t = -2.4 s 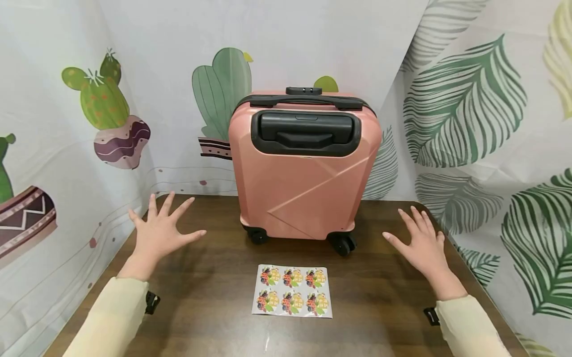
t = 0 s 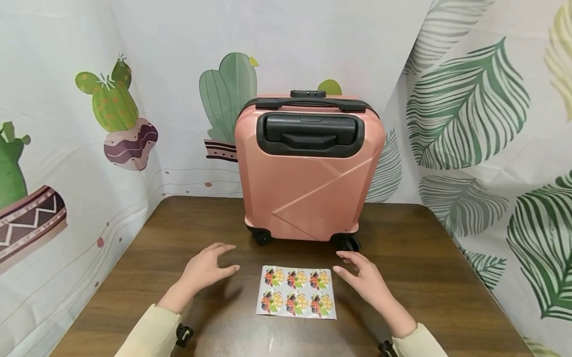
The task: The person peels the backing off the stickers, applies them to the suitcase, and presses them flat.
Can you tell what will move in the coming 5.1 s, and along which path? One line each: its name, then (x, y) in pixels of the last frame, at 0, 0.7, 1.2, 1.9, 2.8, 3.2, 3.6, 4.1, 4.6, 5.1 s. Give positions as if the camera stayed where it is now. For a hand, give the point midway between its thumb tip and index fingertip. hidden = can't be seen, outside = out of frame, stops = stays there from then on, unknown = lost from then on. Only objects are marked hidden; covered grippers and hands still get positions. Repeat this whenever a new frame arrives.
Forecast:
left hand: (236, 258) (252, 268) (259, 271) (264, 269) (268, 273) (268, 274) (269, 269) stops
right hand: (337, 261) (314, 267) (303, 268) (292, 273) (281, 275) stops

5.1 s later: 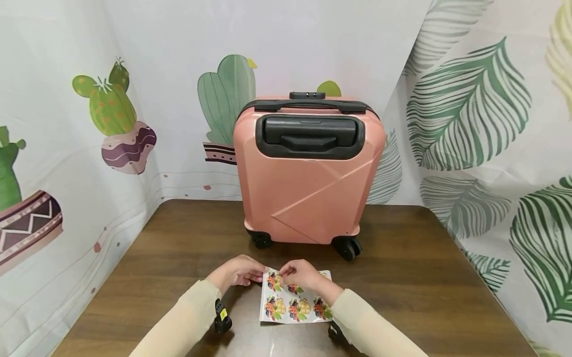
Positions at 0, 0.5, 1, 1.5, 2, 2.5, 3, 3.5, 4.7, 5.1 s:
right hand: (280, 281) (279, 272) (279, 270) (275, 269) (275, 268) (275, 269) (273, 268) (274, 269) stops

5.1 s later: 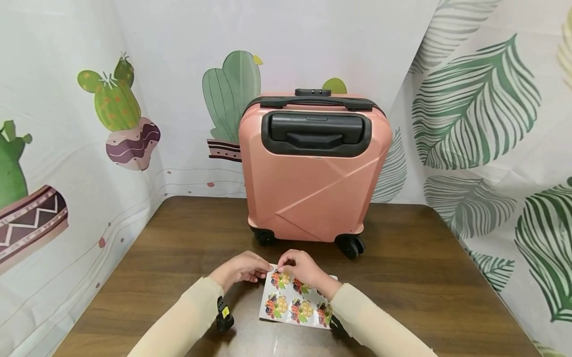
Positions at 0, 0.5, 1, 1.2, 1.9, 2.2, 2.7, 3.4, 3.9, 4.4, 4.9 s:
colorful fruit sticker: (281, 280) (281, 278) (280, 278) (279, 278) (281, 279) (283, 278) (285, 276) (287, 275) (288, 275) (291, 270) (293, 265)
right hand: (279, 270) (280, 269) (282, 270) (283, 270) (284, 271) (286, 270) (288, 269) (291, 268) (292, 266) (295, 262) (298, 258)

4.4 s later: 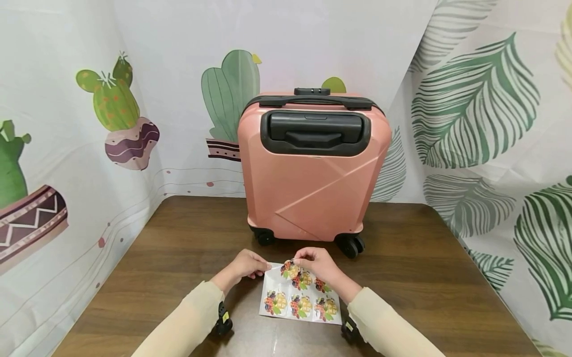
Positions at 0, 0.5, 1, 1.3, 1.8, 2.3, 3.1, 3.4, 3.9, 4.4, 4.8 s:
colorful fruit sticker: (290, 270) (292, 265) (292, 259) (291, 252) (290, 242) (287, 232) (281, 216) (280, 212) (276, 204) (274, 195) (272, 185)
right hand: (295, 262) (298, 257) (298, 251) (298, 245) (298, 236) (297, 226) (293, 213) (291, 208) (288, 201) (286, 194) (285, 186)

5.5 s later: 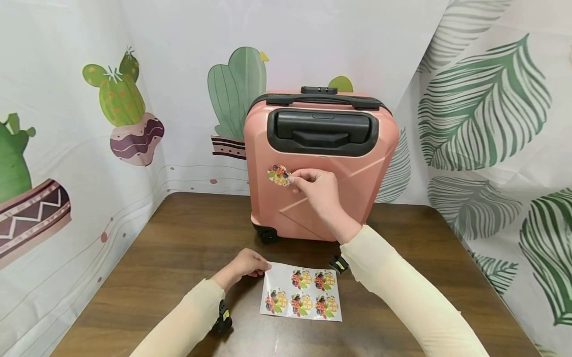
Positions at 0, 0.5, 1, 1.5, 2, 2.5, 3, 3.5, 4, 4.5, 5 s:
right hand: (290, 177) (290, 175) (291, 173) (291, 172) (291, 173) (290, 174) (281, 173) (274, 174) (271, 183) (281, 204) (292, 233)

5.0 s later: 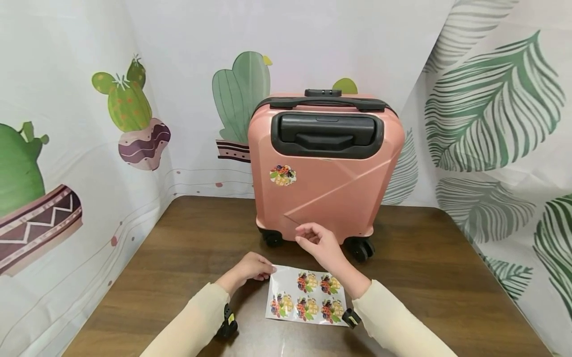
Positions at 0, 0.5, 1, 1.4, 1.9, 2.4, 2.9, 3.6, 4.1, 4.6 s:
left hand: (276, 273) (276, 273) (276, 274) (275, 273) (276, 273) (276, 273) (276, 273) (277, 274) (286, 271) (294, 275)
right hand: (297, 236) (304, 251) (310, 265) (312, 271) (310, 275) stops

